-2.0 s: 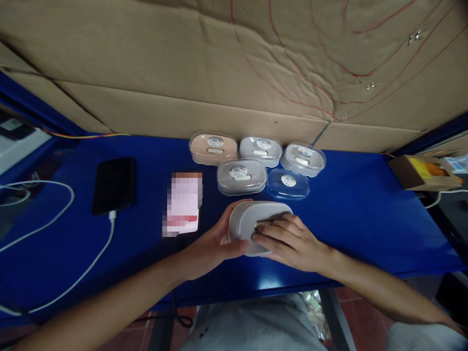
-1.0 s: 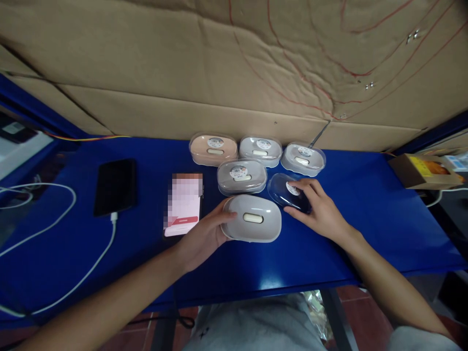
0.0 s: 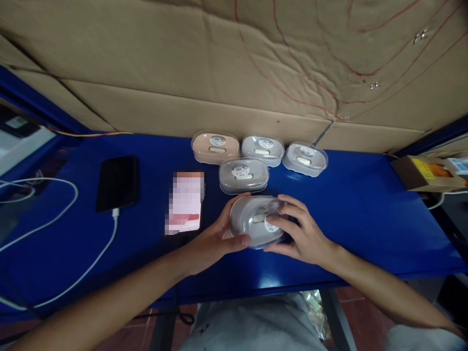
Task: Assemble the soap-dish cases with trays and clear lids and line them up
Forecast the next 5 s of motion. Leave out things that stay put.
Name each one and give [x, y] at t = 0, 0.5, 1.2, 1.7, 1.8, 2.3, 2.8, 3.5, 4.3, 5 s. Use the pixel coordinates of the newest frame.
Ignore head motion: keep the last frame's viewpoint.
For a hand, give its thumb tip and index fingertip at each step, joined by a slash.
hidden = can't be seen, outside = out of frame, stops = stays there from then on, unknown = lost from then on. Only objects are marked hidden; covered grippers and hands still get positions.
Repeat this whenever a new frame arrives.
grey slotted soap tray: [257, 222] [258, 220] [288, 191] [299, 181] [304, 179] stops
clear lid with sticker: [260, 220] [260, 216] [289, 186] [300, 177] [305, 175] stops
cream soap-dish base: [259, 219] [258, 219] [289, 192] [296, 186] [297, 185] [304, 180] stops
grey slotted soap tray: [244, 177] [244, 177] [244, 177] [243, 179] [244, 177] [263, 214] [243, 229] [257, 222] [276, 210] [278, 210]
clear lid with sticker: [244, 173] [244, 173] [244, 173] [243, 174] [244, 173] [264, 208] [256, 196] [254, 177] stops
cream soap-dish base: [245, 177] [245, 177] [245, 177] [243, 178] [243, 177] [243, 200] [244, 229] [245, 252] [253, 244] [239, 231]
left hand: [251, 239]/[250, 197] [243, 214]/[254, 200] [235, 207]/[238, 192] [242, 197]/[244, 170] [240, 195]/[241, 168] [257, 233]/[261, 191] [228, 251]/[247, 191] [245, 250]/[253, 197] [232, 269]/[246, 224] [238, 228]/[250, 205]
right hand: [266, 249]/[265, 224] [265, 247]/[258, 221] [303, 206]/[294, 185] [304, 198]/[296, 180] [304, 196]/[299, 176] [281, 233]/[271, 211] [279, 212]/[270, 199] [269, 253]/[264, 227] [288, 228]/[283, 216] [282, 234]/[273, 210]

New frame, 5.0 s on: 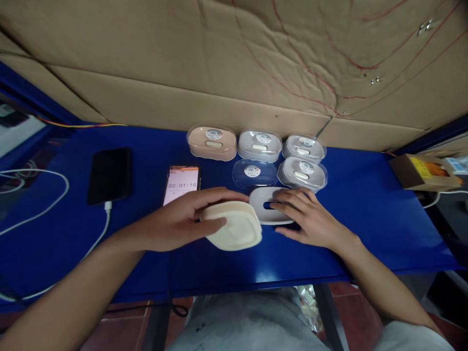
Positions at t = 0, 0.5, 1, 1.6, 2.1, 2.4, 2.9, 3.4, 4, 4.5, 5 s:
grey slotted soap tray: [273, 206] [285, 186] [258, 203] [252, 200] [254, 205] [248, 205] [248, 229] [233, 192] [253, 210] [255, 211] [257, 213]
clear lid with sticker: [254, 174] [254, 174] [254, 174] [254, 174] [254, 174] [254, 174] [254, 174] [271, 208] [259, 213] [259, 216] [259, 218]
cream soap-dish base: [232, 225] [224, 174] [244, 207] [250, 202] [252, 205] [249, 205] [248, 227] [233, 192] [255, 209] [256, 210] [259, 214]
left hand: [232, 222]/[245, 200] [202, 159]/[212, 155] [232, 186]/[245, 186] [241, 194]/[246, 185] [232, 185]/[249, 190] [237, 190]/[246, 188] [239, 195]/[247, 206] [207, 174]/[219, 175] [237, 188]/[251, 189] [246, 204]/[255, 195] [260, 240]/[257, 196]
right hand: [277, 230]/[269, 206] [291, 208]/[286, 194] [264, 232]/[260, 209] [263, 224]/[251, 207] [268, 229]/[250, 220] [271, 229]/[261, 200] [269, 216]/[261, 194] [266, 224]/[263, 198] [268, 240]/[266, 212] [266, 240]/[262, 220] [266, 233]/[261, 235]

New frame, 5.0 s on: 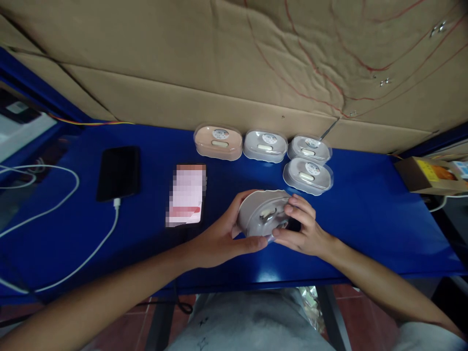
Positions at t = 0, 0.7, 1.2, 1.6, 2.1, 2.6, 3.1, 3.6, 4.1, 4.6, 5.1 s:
grey slotted soap tray: [264, 213] [265, 214] [263, 215] [263, 212] [261, 214] [262, 214] [252, 190] [154, 133] [163, 138] [172, 142] [172, 142]
clear lid with sticker: [269, 218] [270, 221] [270, 221] [266, 213] [262, 206] [263, 206] [252, 186] [153, 124] [161, 130] [170, 136] [170, 136]
cream soap-dish base: [265, 214] [265, 217] [265, 217] [263, 213] [262, 212] [263, 213] [207, 171] [157, 133] [165, 137] [175, 142] [175, 142]
peach slotted soap tray: [218, 143] [218, 143] [218, 143] [218, 143] [218, 143] [218, 143] [218, 143] [218, 143] [218, 143] [227, 154] [255, 209]
clear lid with sticker: [219, 137] [219, 137] [219, 137] [219, 137] [219, 137] [219, 137] [219, 137] [219, 137] [219, 137] [227, 149] [255, 203]
cream soap-dish base: [220, 143] [220, 143] [220, 143] [220, 143] [220, 143] [220, 143] [220, 143] [220, 143] [220, 143] [228, 155] [252, 209]
left hand: [267, 240]/[264, 196] [269, 242]/[264, 201] [266, 241]/[263, 198] [258, 209]/[260, 196] [245, 190]/[256, 195] [245, 188]/[258, 197] [230, 177]/[234, 173] [133, 123]/[124, 118] unknown
right hand: [271, 233]/[267, 235] [271, 236]/[268, 233] [273, 237]/[269, 230] [271, 236]/[270, 219] [277, 236]/[273, 211] [278, 237]/[277, 209] [274, 229]/[281, 209] [276, 219]/[272, 198] [273, 220]/[266, 201] [272, 221]/[264, 203] [270, 234]/[269, 201]

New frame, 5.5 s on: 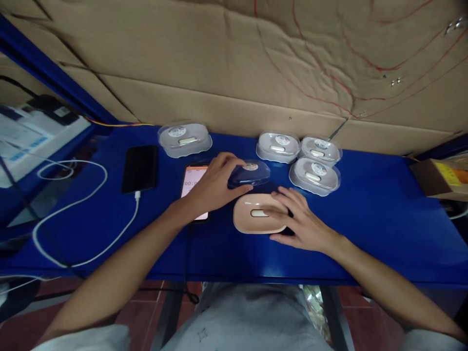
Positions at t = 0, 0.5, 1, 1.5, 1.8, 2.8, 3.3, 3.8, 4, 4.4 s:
peach slotted soap tray: [260, 214] [267, 219] [258, 196] [253, 188] [255, 189] [290, 182] [285, 184] [268, 192] [266, 195] [262, 196]
clear lid with sticker: [249, 173] [237, 161] stops
cream soap-dish base: [260, 214] [263, 216] [253, 223] [257, 232] [259, 237] [257, 246] [264, 226] [254, 203] [255, 205] [264, 198]
left hand: [250, 186]/[247, 168] [263, 244]/[276, 204] [255, 205]/[260, 189] [251, 204]/[257, 194] [253, 212]/[261, 189] [247, 278]/[263, 225] [248, 255]/[265, 205] [262, 222]/[253, 176] [261, 219]/[249, 170] [254, 196]/[251, 171]
right hand: [272, 235]/[265, 209] [273, 240]/[263, 216] [274, 239]/[268, 224] [270, 256]/[269, 249] [273, 265]/[271, 257] [298, 198]/[296, 191] [299, 205]/[294, 196] [288, 215]/[283, 201] [282, 220]/[275, 205] [279, 225]/[272, 207]

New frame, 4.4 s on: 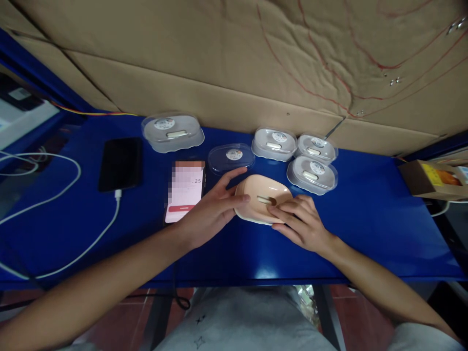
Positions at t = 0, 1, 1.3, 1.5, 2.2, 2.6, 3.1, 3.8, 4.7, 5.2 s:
grey slotted soap tray: [312, 175] [312, 175] [312, 175] [312, 175] [312, 175] [312, 175] [304, 181] [266, 212] [268, 224] [266, 212]
clear lid with sticker: [314, 172] [314, 172] [314, 172] [314, 172] [314, 172] [314, 172] [305, 177] [266, 209] [272, 179] [272, 179]
cream soap-dish base: [310, 176] [310, 176] [310, 176] [310, 176] [310, 176] [310, 176] [293, 190] [265, 211] [268, 223] [268, 223]
peach slotted soap tray: [263, 200] [200, 137] [220, 155] [237, 176] [256, 209] [240, 174] [216, 133] [229, 143] stops
clear lid with sticker: [231, 158] [241, 188] [260, 211] [263, 218] [259, 210] [243, 172] [219, 129] [230, 137] stops
cream soap-dish base: [263, 200] [201, 136] [223, 154] [240, 176] [256, 206] [240, 174] [217, 134] [229, 143] stops
left hand: [251, 197]/[247, 169] [179, 130]/[176, 121] [205, 143]/[212, 141] [225, 156]/[235, 161] [249, 184]/[261, 186] [233, 161]/[227, 160] [205, 121]/[201, 114] [230, 147]/[219, 126] [256, 244]/[269, 204] [259, 237]/[266, 185]
right hand: [275, 225]/[269, 208] [247, 213]/[239, 195] [265, 235]/[256, 214] [268, 242]/[261, 216] [260, 240]/[253, 218] [270, 210]/[265, 188] [290, 195]/[285, 181] [272, 235]/[263, 209] [276, 235]/[266, 210] [269, 232]/[260, 219]

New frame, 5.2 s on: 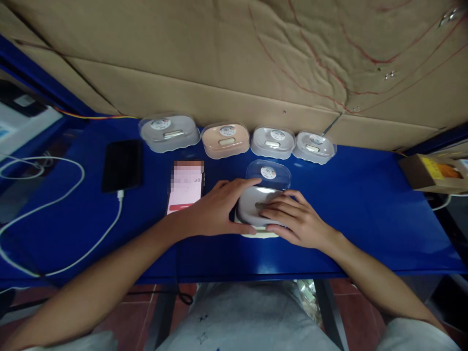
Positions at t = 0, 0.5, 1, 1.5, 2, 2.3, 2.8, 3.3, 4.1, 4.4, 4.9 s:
grey slotted soap tray: [263, 208] [308, 160] [312, 169] [320, 177] stops
clear lid with sticker: [268, 175] [268, 175] [268, 175] [268, 175] [272, 181] [282, 175] [257, 193] [258, 195] [259, 199] stops
cream soap-dish base: [262, 230] [263, 220] [259, 210] [251, 190] [226, 162] [245, 182] [254, 195] [256, 196] [259, 199] stops
left hand: [257, 233]/[263, 182] [251, 249]/[268, 195] [249, 230]/[262, 188] [236, 197]/[240, 162] [209, 157]/[214, 146] [228, 167]/[239, 164] [242, 172]/[257, 181] [253, 189]/[261, 180] [257, 201]/[263, 184] [255, 194]/[264, 184] [247, 176]/[267, 185]
right hand: [268, 228]/[258, 215] [315, 172]/[315, 169] [310, 182]/[312, 179] [280, 194]/[281, 167] [274, 198]/[276, 179] [287, 189]/[287, 166] [266, 218]/[259, 191] [265, 219]/[257, 199] [266, 222]/[257, 206] [268, 222]/[259, 209] [264, 223]/[259, 203]

